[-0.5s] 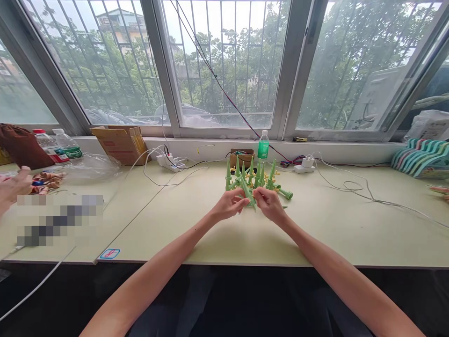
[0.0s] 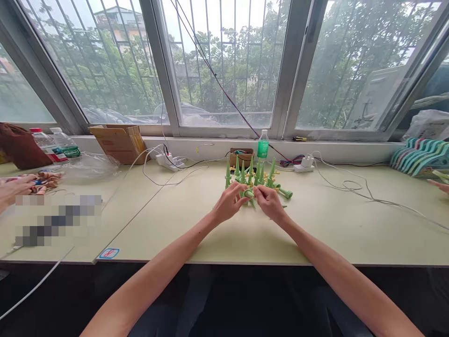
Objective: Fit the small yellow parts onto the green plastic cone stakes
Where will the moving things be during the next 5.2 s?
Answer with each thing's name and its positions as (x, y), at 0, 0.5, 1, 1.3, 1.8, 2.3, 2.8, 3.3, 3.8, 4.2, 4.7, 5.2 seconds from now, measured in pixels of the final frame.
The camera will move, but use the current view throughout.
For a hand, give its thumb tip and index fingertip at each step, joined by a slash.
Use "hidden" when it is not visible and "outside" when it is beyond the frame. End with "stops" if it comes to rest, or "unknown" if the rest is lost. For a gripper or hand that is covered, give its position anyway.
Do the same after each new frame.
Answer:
small yellow plastic part: hidden hidden hidden hidden hidden (252, 192) (250, 197) (248, 202) (252, 205) stops
left hand: (250, 198)/(248, 191) (250, 194)/(247, 206) (249, 199)/(252, 195) (250, 195)/(247, 195) (249, 194)/(249, 204) (252, 200)/(251, 201) (250, 201)/(251, 204) (251, 202)/(251, 205) (252, 206)/(244, 207) (252, 211)/(244, 210) (252, 210)/(245, 200) (253, 210)/(240, 208)
right hand: (254, 188)/(260, 199) (255, 189)/(257, 198) (253, 188)/(260, 201) (258, 186)/(263, 198) (254, 191)/(258, 200) (253, 192)/(261, 203) (247, 201)/(261, 205) (246, 204)/(258, 209) (263, 185)/(271, 196) (270, 202)/(279, 205) (277, 224)/(287, 217) (273, 213)/(281, 216)

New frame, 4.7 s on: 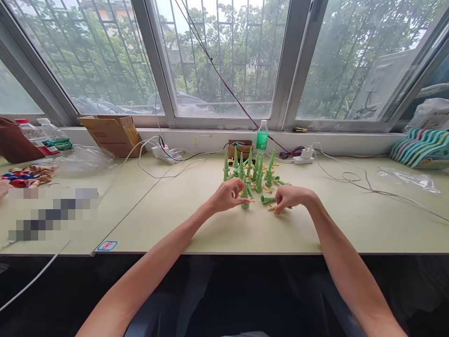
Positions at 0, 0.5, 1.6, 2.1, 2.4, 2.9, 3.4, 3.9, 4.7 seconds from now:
small yellow plastic part: (273, 206) (271, 203) (255, 200) (256, 197) (254, 195) stops
left hand: (250, 202)/(243, 192) (251, 203)/(238, 200) (252, 200)/(244, 201) (252, 197)/(243, 198) (251, 195)/(243, 197) stops
right hand: (275, 216)/(285, 209) (271, 205)/(278, 208) (258, 203)/(260, 207) (256, 197)/(260, 206) (255, 194)/(259, 203) (255, 194)/(255, 196) (254, 191)/(256, 197) (254, 191)/(259, 200) (253, 191)/(258, 201)

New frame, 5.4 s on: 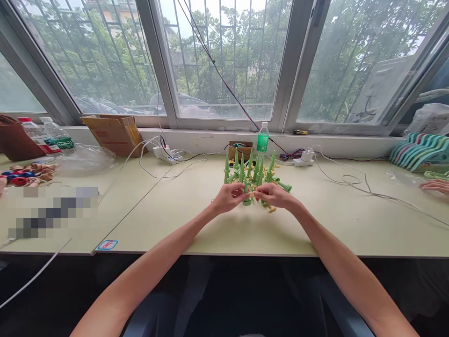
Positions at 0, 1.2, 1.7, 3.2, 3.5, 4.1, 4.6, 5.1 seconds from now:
green plastic cone stake: (246, 192) (245, 192) (243, 187) (242, 176) (242, 176) (242, 176) (242, 176) hidden
green plastic cone stake: (265, 203) (265, 203) (265, 203) (265, 203) (263, 202) (252, 196) (245, 192) (237, 178)
left hand: (253, 196)/(242, 198) (251, 195)/(249, 194) (249, 191)/(246, 190) (236, 181)/(232, 178) (237, 180)/(235, 182) (249, 190)/(243, 204) (249, 191)/(246, 189) (239, 180)/(241, 173)
right hand: (254, 194)/(259, 202) (254, 194)/(258, 200) (254, 189)/(258, 196) (258, 202)/(260, 199) (259, 209)/(257, 200) (249, 203)/(245, 188) (245, 202)/(241, 185) (241, 202)/(239, 202)

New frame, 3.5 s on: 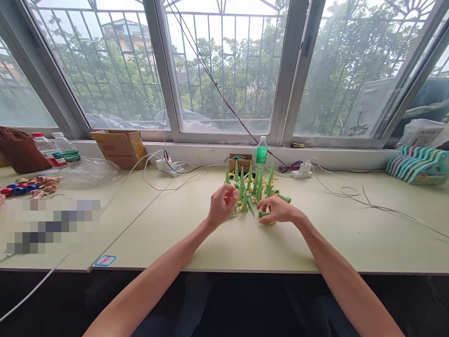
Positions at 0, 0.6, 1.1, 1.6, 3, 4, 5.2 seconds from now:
green plastic cone stake: (265, 214) (253, 208) (246, 205) (238, 190) (238, 190) (239, 192) (250, 208)
left hand: (238, 193)/(236, 195) (250, 202)/(245, 217) (250, 204)/(247, 202) (240, 193)/(242, 186) (244, 195)/(241, 199) (245, 195)/(243, 198) (255, 212)/(253, 213)
right hand: (260, 222)/(258, 212) (250, 215)/(246, 201) (246, 215)/(242, 198) (242, 215)/(240, 215) (254, 225)/(241, 225) (261, 206)/(261, 207) (264, 208)/(262, 208)

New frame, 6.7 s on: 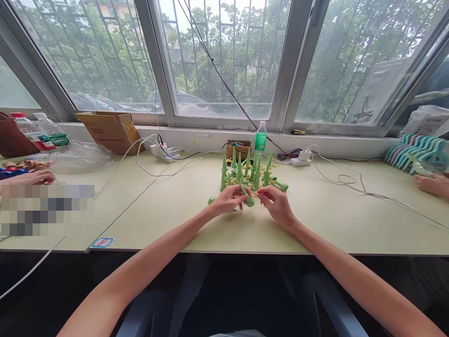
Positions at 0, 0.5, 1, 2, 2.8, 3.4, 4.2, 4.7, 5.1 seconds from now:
left hand: (252, 196)/(252, 196) (251, 195)/(250, 195) (244, 190)/(244, 190) (245, 188)/(244, 186) (247, 193)/(246, 192) (246, 185)/(244, 205) (252, 197)/(249, 192) (246, 184)/(251, 205) (251, 196)/(250, 196)
right hand: (259, 195)/(257, 195) (258, 196)/(256, 197) (251, 188)/(249, 189) (249, 197)/(248, 192) (250, 194)/(255, 201) (256, 189)/(257, 197) (256, 187)/(260, 200) stops

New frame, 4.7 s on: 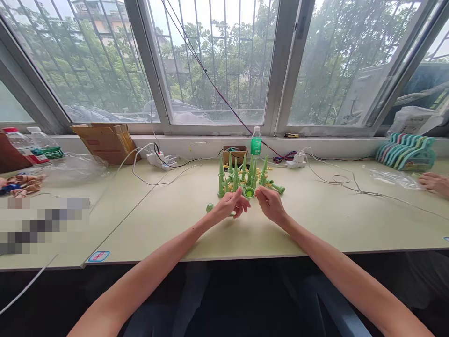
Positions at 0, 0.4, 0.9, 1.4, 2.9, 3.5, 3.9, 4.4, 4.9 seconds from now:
left hand: (243, 188)/(249, 209) (249, 201)/(248, 200) (247, 195)/(244, 199) (246, 192)/(249, 209) (248, 195)/(249, 204) (250, 203)/(249, 194) (248, 199)/(247, 192) (246, 192)/(245, 207) (247, 196)/(245, 206)

